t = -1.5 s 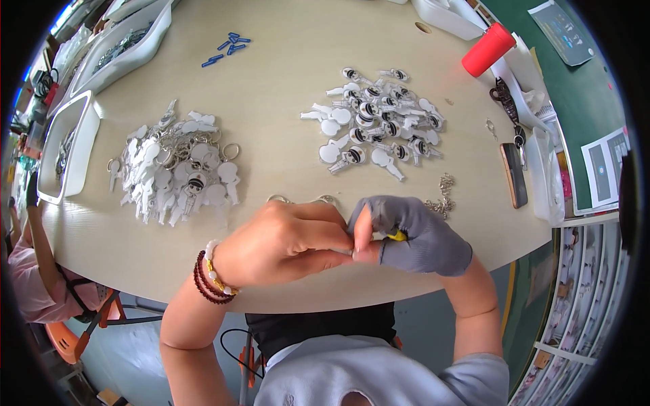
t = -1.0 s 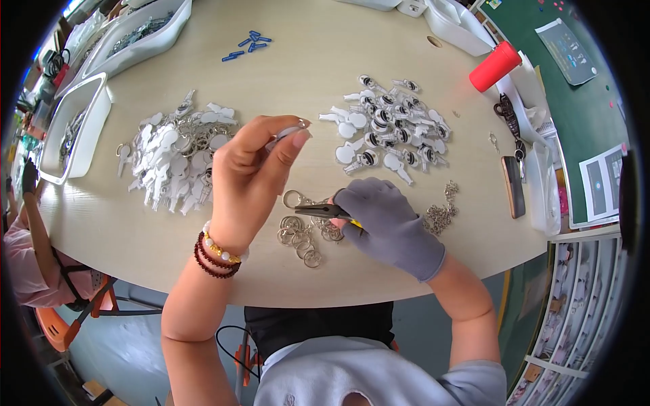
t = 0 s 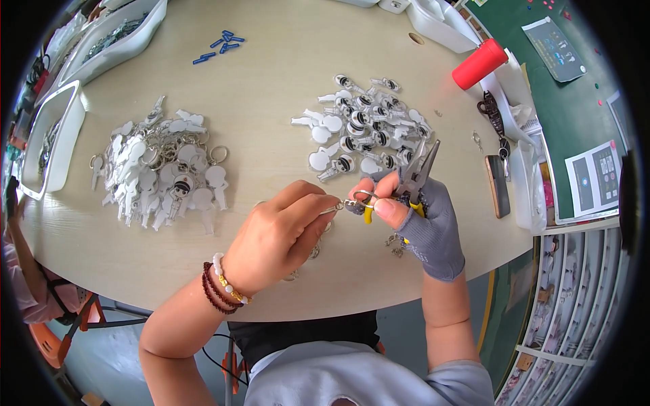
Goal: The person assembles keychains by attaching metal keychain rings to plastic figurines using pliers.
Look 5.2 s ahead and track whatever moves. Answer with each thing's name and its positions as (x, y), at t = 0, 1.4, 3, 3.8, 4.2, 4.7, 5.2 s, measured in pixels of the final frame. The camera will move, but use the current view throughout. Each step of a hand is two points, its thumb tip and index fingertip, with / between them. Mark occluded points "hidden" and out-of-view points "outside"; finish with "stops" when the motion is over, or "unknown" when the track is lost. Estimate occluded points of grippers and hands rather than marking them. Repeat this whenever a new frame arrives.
yellow-handled pliers: (412, 183) (328, 206) (389, 194) (396, 197) (398, 188) (327, 221) (415, 165)
white plastic figurine: (338, 165) (338, 165) hidden (361, 228) (325, 196) (279, 155) hidden
metal key ring with chain: (362, 199) (305, 199) hidden hidden hidden hidden hidden
left hand: (322, 219)/(332, 205) (285, 188)/(299, 169) (319, 173)/(321, 162) (360, 238)/(361, 228) (340, 212)/(353, 196) (288, 160)/(293, 156) (318, 214)/(326, 202)
right hand: (376, 205)/(375, 199) (326, 228)/(340, 198) (389, 213)/(394, 201) (378, 222)/(384, 224) (362, 204)/(361, 204) (335, 231)/(335, 214) (384, 191)/(378, 188)

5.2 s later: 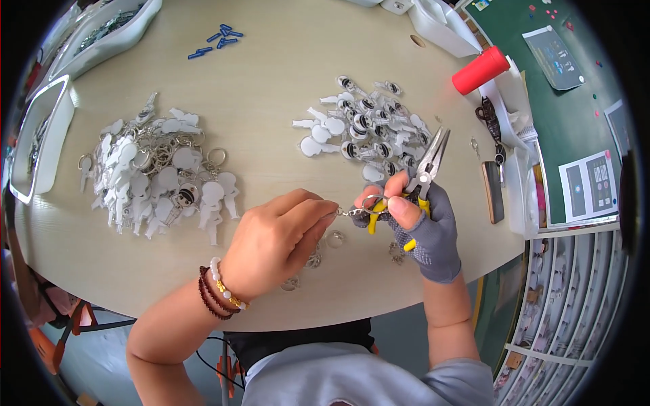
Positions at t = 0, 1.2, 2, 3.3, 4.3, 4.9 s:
yellow-handled pliers: (424, 177) (424, 182) (400, 189) (357, 210) (397, 256) (404, 209)
metal key ring with chain: (373, 204) (373, 209) (329, 207) (318, 222) hidden hidden
left hand: (320, 223)/(329, 210) (321, 232)/(332, 218) (311, 220)/(326, 199) (293, 210)/(316, 188) (142, 179)/(141, 129) (349, 209)/(377, 193)
right hand: (391, 202)/(384, 198) (391, 206)/(384, 201) (378, 210)/(374, 200) (357, 223)/(368, 201) (399, 267)/(406, 250) (410, 223)/(411, 211)

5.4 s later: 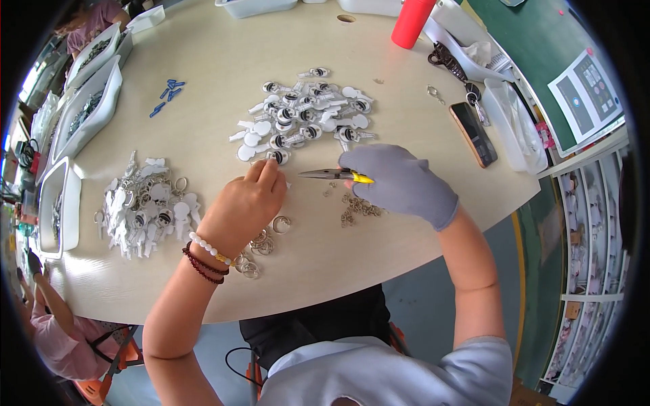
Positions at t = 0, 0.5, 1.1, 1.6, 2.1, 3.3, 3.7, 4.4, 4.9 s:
yellow-handled pliers: (343, 175) (337, 168) (339, 175) (317, 187) (321, 187) (296, 173) (290, 239) (329, 152) (328, 171)
white plastic figurine: hidden (235, 175) (257, 192) (271, 203) (271, 207) hidden (207, 179) (271, 203) (262, 200)
metal key ring with chain: hidden hidden hidden hidden hidden hidden hidden (295, 184) (297, 199)
left hand: (265, 192)/(274, 176) (234, 181)/(240, 169) (249, 190)/(250, 186) (258, 202)/(258, 199) (257, 206)/(259, 205) (262, 206)/(263, 190) (194, 168)/(209, 164) (271, 210)/(273, 201) (263, 209)/(265, 198)
right hand: (348, 181)/(350, 167) (343, 182)/(342, 167) (338, 188)/(342, 173) (304, 212)/(310, 205) (302, 216)/(312, 209) (274, 197)/(285, 193) (310, 240)/(300, 222) (309, 185)/(308, 180) (312, 200)/(310, 195)

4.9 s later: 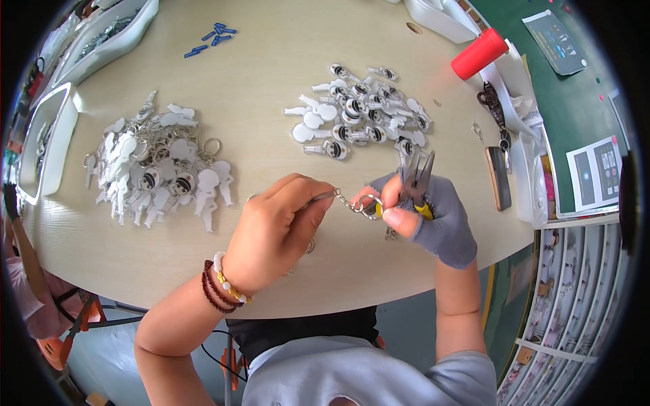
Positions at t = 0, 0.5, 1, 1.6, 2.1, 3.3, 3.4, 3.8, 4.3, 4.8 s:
yellow-handled pliers: (414, 190) (374, 197) (337, 204) (414, 157) (369, 190) (363, 188) (364, 182) (396, 149) (408, 140) (418, 146)
white plastic figurine: (329, 149) (329, 149) (329, 149) (329, 149) (329, 149) (329, 151) (322, 153) (324, 165) (351, 207) (343, 207)
metal key ring with chain: (370, 207) (314, 202) (316, 204) (309, 192) hidden hidden hidden hidden hidden hidden
left hand: (322, 206)/(327, 194) (296, 197)/(307, 176) (294, 197)/(303, 184) (288, 193)/(298, 176) (170, 148)/(171, 116) (308, 158)/(330, 141) (304, 162)/(328, 139) (314, 172)/(316, 158) (333, 206)/(354, 190) (330, 182)/(328, 178)
right hand: (390, 214)/(387, 207) (365, 227)/(358, 163) (339, 232)/(346, 187) (403, 174)/(397, 163) (379, 197)/(382, 192) (374, 197)/(377, 187) (376, 195)/(379, 185) (383, 166)/(380, 171) (391, 157)/(386, 154) (399, 167)/(398, 167)

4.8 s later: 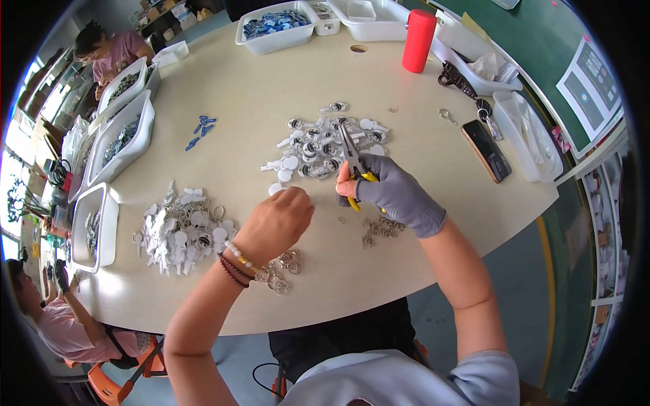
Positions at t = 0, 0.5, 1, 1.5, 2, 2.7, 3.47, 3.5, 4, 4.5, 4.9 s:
yellow-handled pliers: (354, 162) (328, 199) (334, 198) (301, 259) (346, 185) (351, 190) (316, 215) (314, 218) (311, 223) stops
white plastic figurine: (322, 230) (307, 232) (271, 217) (234, 200) (294, 226) hidden hidden hidden hidden hidden hidden
metal key ring with chain: hidden hidden hidden hidden (320, 216) (322, 219) (284, 223) (283, 224) hidden hidden hidden
left hand: (306, 214)/(303, 211) (311, 244)/(310, 242) (302, 235)/(302, 217) (235, 195)/(251, 189) (295, 233)/(300, 222) (304, 242)/(307, 231) (278, 234)/(276, 208) (277, 235)/(275, 209) stops
right hand: (342, 185)/(345, 186) (323, 228)/(329, 227) (308, 224)/(310, 223) (307, 265)/(305, 252) (330, 215)/(328, 213) (333, 217)/(328, 212) (321, 232)/(309, 195) (320, 232)/(307, 196) (319, 239)/(308, 206) (316, 246)/(324, 227) (315, 242)/(322, 226)

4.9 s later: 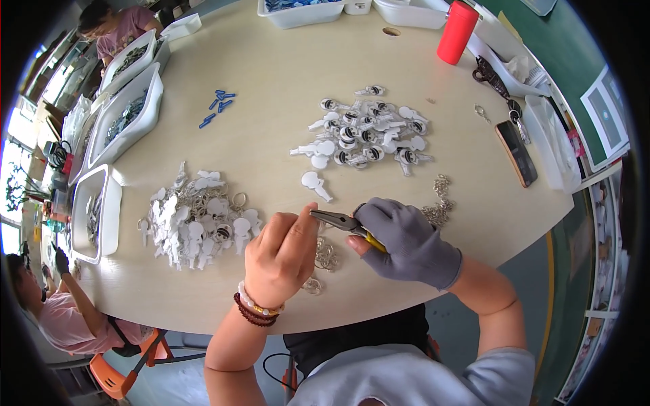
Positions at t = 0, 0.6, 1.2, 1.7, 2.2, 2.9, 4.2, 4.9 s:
yellow-handled pliers: (351, 224) (382, 191) (379, 193) (372, 208) (369, 194) (373, 204) (349, 241) (403, 182)
white plastic figurine: (314, 184) (314, 184) (318, 187) (312, 203) (325, 215) (335, 227) (268, 197) (333, 231)
metal key ring with chain: hidden hidden hidden hidden hidden hidden (322, 260) (363, 211)
left hand: (306, 230)/(312, 204) (204, 227)/(203, 200) (311, 207)/(321, 187) (298, 209)/(305, 200) (318, 214)/(311, 209) (329, 227)/(324, 223) (272, 194)/(275, 187) (333, 238)/(337, 228)
right hand: (353, 241)/(362, 223) (389, 203)/(391, 196) (385, 206)/(385, 196) (382, 212)/(384, 204) (360, 222)/(359, 217) (365, 229)/(367, 218) (348, 256)/(350, 247) (382, 207)/(374, 206)

